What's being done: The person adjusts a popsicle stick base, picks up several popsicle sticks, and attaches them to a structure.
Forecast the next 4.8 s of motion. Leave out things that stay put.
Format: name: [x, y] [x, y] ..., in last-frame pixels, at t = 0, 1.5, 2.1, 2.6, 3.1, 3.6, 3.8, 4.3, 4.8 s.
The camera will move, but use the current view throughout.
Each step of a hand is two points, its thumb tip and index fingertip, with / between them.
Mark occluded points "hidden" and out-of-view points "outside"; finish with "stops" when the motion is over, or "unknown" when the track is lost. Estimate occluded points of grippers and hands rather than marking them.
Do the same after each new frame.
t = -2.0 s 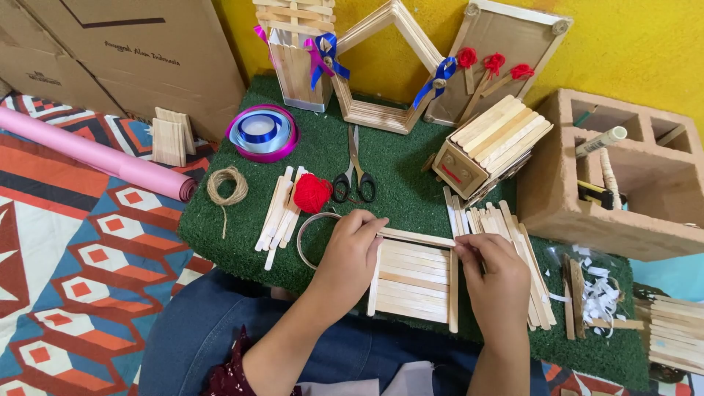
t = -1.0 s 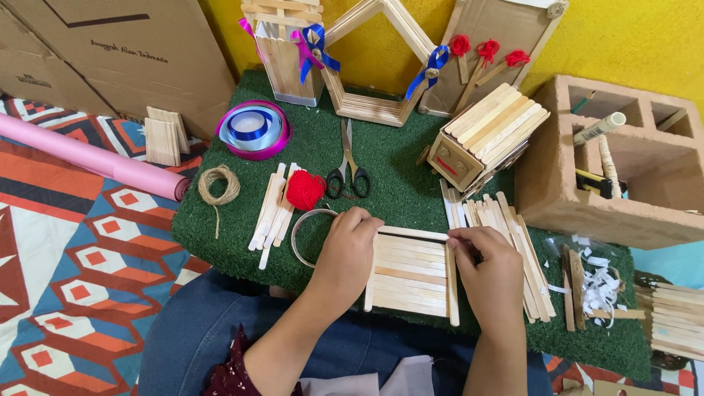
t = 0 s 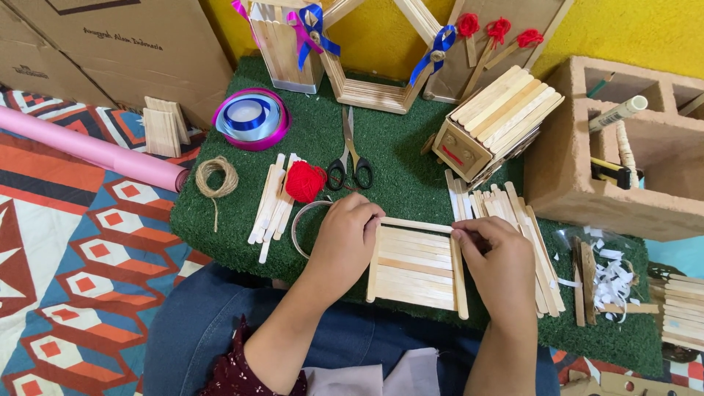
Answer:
wooden popsicle stick: [264, 202] [264, 202] [264, 202] [264, 202] [264, 202] [264, 202] [264, 202] [249, 193] [233, 195]
left hand: [375, 219]/[382, 217] [369, 216]/[382, 218] [379, 227]/[392, 212] [379, 230]/[395, 217] [360, 233]/[376, 221] [353, 236]/[365, 199] [273, 198]/[273, 183] [260, 201]/[258, 200] [243, 199]/[247, 196]
right hand: [458, 231]/[454, 229] [459, 232]/[453, 230] [441, 244]/[431, 225] [461, 249]/[443, 234] [474, 255]/[448, 233] [470, 257]/[450, 236] [505, 249]/[502, 222] [519, 247]/[505, 237] [520, 252]/[506, 239]

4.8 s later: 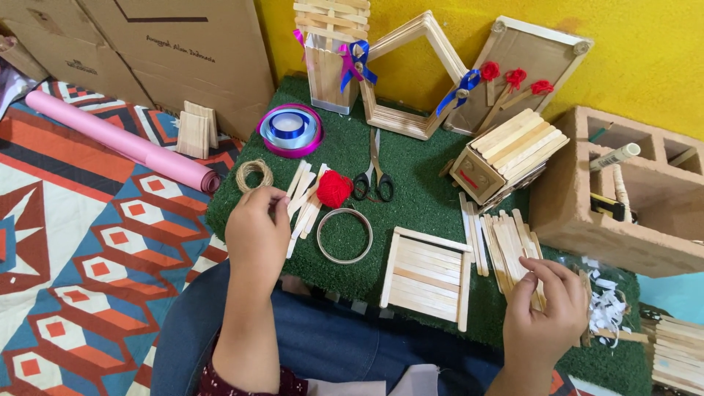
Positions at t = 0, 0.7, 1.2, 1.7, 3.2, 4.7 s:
wooden popsicle stick: [292, 191] [452, 299] [455, 297] [457, 297] [467, 299] [470, 299]
left hand: [281, 201]/[285, 198] [443, 311]/[444, 309] [436, 311]/[449, 294] [436, 318]/[444, 301] [440, 319]/[452, 300] [436, 323]/[447, 303]
right hand: [534, 273]/[521, 261] [457, 296]/[455, 289] [451, 299]/[459, 292] [450, 298]/[454, 293] [462, 303]/[463, 299] [459, 300]/[460, 303]

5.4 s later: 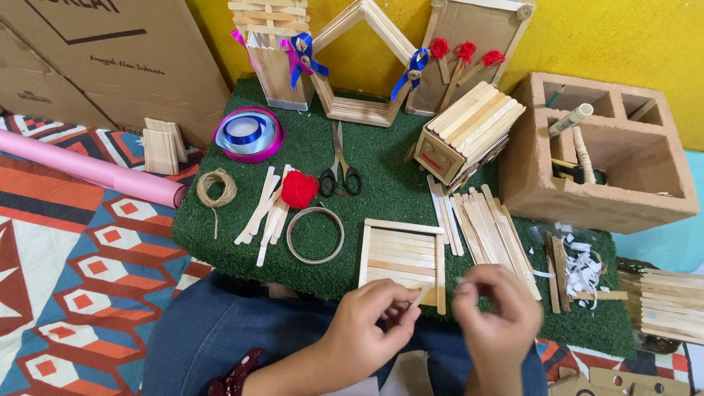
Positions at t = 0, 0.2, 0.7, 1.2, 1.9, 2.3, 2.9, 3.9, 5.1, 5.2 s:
wooden popsicle stick: [418, 298] [394, 310] [371, 278] [364, 268] [371, 267] [378, 264] [363, 288] [376, 272] [383, 270] [383, 271]
left hand: [415, 313]/[416, 302] [403, 298]/[404, 285] [370, 264]/[366, 252] [352, 250]/[353, 245] [360, 255]/[356, 252] [387, 270]/[380, 259] [394, 281]/[385, 294] [396, 277]/[389, 286] stops
right hand: [469, 287]/[456, 287] [562, 272]/[553, 268] [595, 289]/[589, 273] [604, 274]/[602, 260] [466, 285]/[456, 276] [420, 287]/[415, 278] [405, 283]/[406, 282] [403, 288]/[408, 282] stops

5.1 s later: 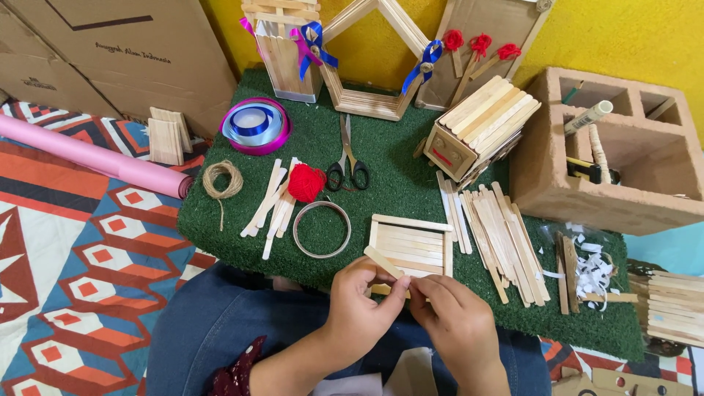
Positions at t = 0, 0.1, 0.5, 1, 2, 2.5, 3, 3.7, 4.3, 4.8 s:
wooden popsicle stick: [391, 268] [390, 269] [392, 271] [393, 270] [380, 284] [390, 305] [387, 299] [386, 297] [387, 305] [388, 309]
left hand: [406, 279]/[399, 284] [405, 280]/[398, 287] [404, 277]/[401, 282] [406, 278]/[401, 284] [407, 277]/[397, 284] [415, 290]/[409, 296] [414, 285]/[403, 293] [412, 287]/[404, 300] stops
right hand: [412, 290]/[416, 285] [410, 291]/[415, 287] [406, 290]/[413, 281] [412, 288]/[416, 285] [413, 282]/[418, 276] [417, 290]/[427, 281] [423, 281]/[425, 277] [428, 282]/[431, 271] [425, 280]/[425, 279] [422, 285]/[424, 280]

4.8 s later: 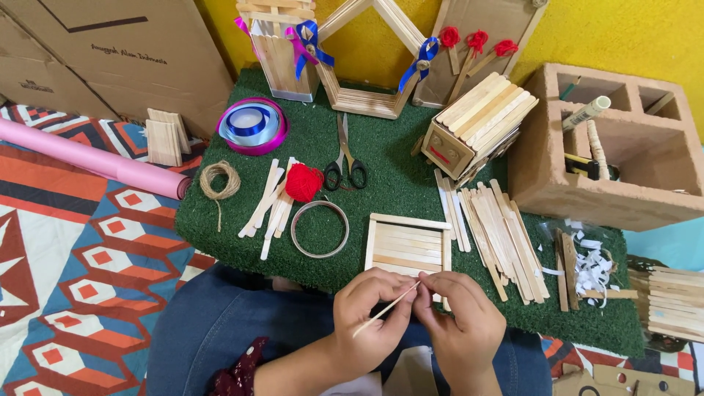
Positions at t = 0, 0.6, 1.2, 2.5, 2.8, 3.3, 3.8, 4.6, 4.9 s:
square popsicle stick base: [408, 254] [408, 254] [408, 254] [408, 254] [408, 254] [408, 254] [408, 254] [386, 270] [386, 269]
wooden popsicle stick: [386, 308] [385, 300] [375, 292] [365, 235] [356, 228] [380, 243] [408, 226] [405, 231] [406, 231]
left hand: [411, 292]/[404, 298] [409, 287]/[405, 296] [405, 279]/[391, 296] [353, 235]/[369, 226] [351, 232]/[374, 221] [364, 233]/[388, 219] [372, 230]/[372, 206] [366, 231]/[373, 223] [365, 230]/[372, 224]
right hand: [420, 284]/[422, 279] [417, 285]/[419, 278] [413, 286]/[418, 278] [605, 278]/[602, 273] [598, 283]/[599, 277] [452, 265]/[462, 238] [450, 237]/[449, 229] [442, 238]/[441, 231] [445, 239]/[439, 230]

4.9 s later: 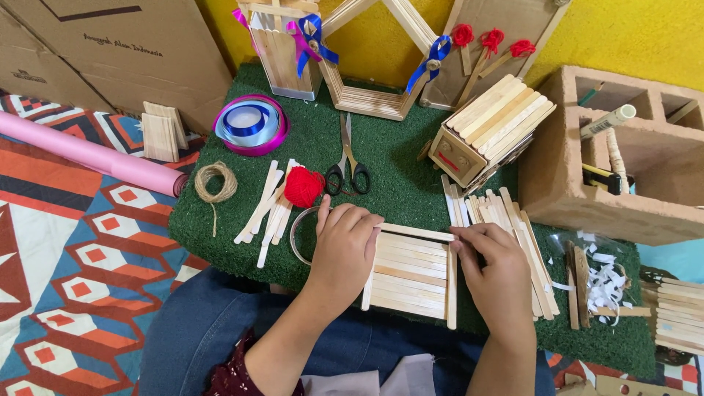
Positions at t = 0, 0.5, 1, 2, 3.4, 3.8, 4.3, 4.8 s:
left hand: [374, 229]/[382, 223] [376, 227]/[381, 224] [374, 228]/[384, 217] [376, 231]/[383, 220] [365, 236]/[381, 227] [368, 234]/[382, 225] [370, 230]/[381, 221] [367, 251]/[382, 228]

